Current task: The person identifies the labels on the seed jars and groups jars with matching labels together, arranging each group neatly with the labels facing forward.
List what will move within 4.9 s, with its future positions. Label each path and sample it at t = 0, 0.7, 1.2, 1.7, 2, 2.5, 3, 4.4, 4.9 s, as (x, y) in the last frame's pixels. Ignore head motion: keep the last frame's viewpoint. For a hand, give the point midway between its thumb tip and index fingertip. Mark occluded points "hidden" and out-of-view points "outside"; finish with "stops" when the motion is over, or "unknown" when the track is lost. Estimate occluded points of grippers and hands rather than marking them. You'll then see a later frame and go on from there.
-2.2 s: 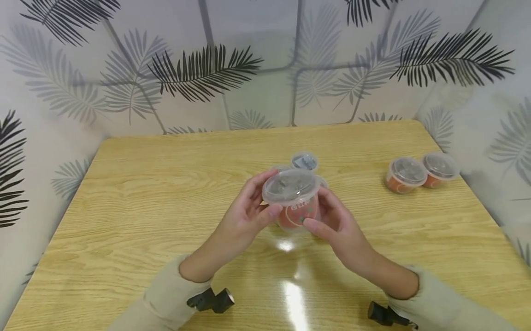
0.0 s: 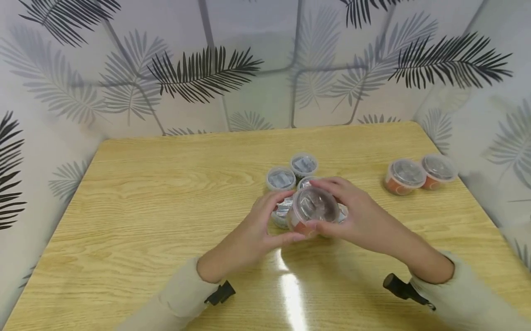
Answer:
seed jar with orange label: (313, 211) (351, 173) (368, 166) (368, 172) (367, 174) (368, 175) stops
left hand: (297, 210) (287, 202) (292, 201) (292, 202) (292, 203) (291, 203) (291, 203) (284, 209) (284, 202)
right hand: (308, 199) (345, 163) (360, 158) (359, 165) (358, 167) (360, 168) (359, 168) (342, 166) (301, 205)

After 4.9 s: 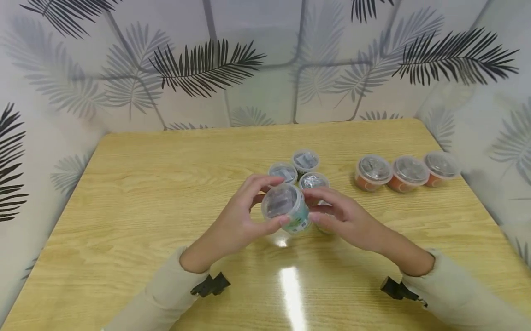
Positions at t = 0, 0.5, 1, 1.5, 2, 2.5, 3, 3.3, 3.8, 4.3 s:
seed jar with green label: (285, 208) (283, 218) (293, 209) (291, 211) (287, 210) (268, 200) (244, 194) (238, 191) stops
left hand: (286, 198) (286, 197) (287, 193) (286, 195) (285, 197) (264, 190) (243, 186) (237, 184) stops
right hand: (303, 201) (294, 213) (298, 209) (302, 199) (297, 200) (321, 178) (317, 182) (313, 180) (303, 176) (286, 176)

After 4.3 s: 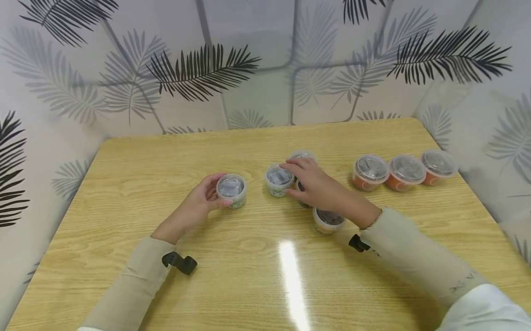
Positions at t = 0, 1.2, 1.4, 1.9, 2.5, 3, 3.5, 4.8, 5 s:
seed jar with green label: (279, 180) (274, 189) (275, 198) (271, 208) (270, 199) (268, 196) (263, 184) stops
left hand: (233, 185) (257, 184) (262, 188) (266, 189) (263, 184) (264, 185) (261, 177) stops
right hand: (282, 177) (278, 180) (280, 185) (277, 190) (280, 184) (279, 185) (274, 175) (266, 176) (266, 177)

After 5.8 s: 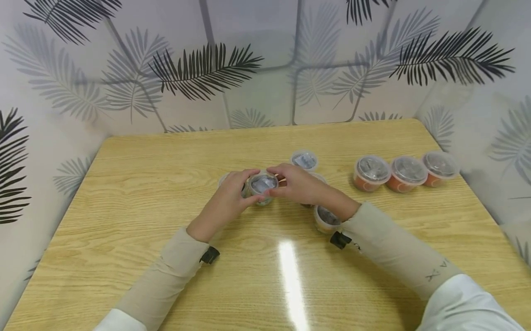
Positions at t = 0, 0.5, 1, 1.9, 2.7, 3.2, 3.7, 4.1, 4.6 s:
seed jar with yellow label: (328, 218) (328, 218) (328, 218) (328, 218) (328, 218) (328, 218) (339, 215) (332, 220) (325, 223)
left hand: (264, 183) (263, 185) (263, 184) (262, 183) (264, 182) (298, 200) (316, 208) (318, 212) (312, 212)
right hand: (268, 179) (268, 181) (266, 180) (276, 174) (285, 179) (327, 187) (336, 205) (328, 213) (326, 212)

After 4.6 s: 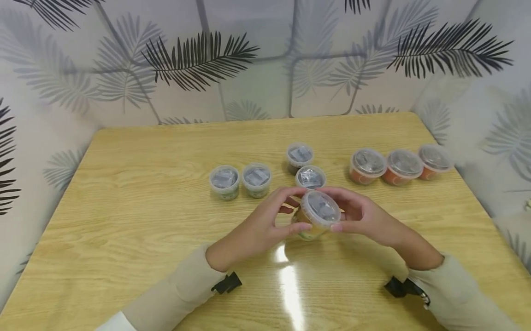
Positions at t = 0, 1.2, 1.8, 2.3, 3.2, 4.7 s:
seed jar with yellow label: (316, 214) (300, 211) (291, 211) (255, 207) (158, 188) (155, 184)
seed jar with yellow and black label: (310, 179) (310, 179) (310, 179) (311, 183) (310, 182) (289, 208)
left hand: (307, 205) (296, 199) (291, 200) (256, 199) (162, 180) (211, 198)
right hand: (321, 205) (304, 200) (296, 202) (306, 179) (306, 175) (299, 199)

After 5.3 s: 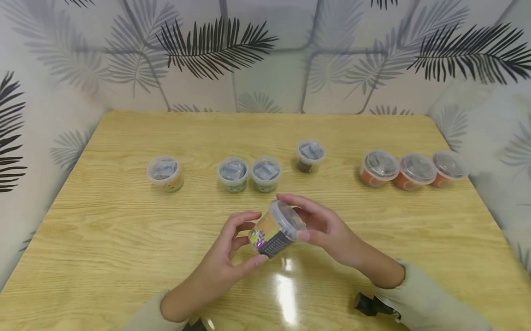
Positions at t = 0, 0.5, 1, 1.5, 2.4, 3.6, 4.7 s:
left hand: (262, 230) (259, 227) (259, 224) (262, 229) (263, 230) (259, 226) (260, 219)
right hand: (287, 209) (286, 210) (286, 219) (283, 216) (281, 218) (278, 216) (272, 217)

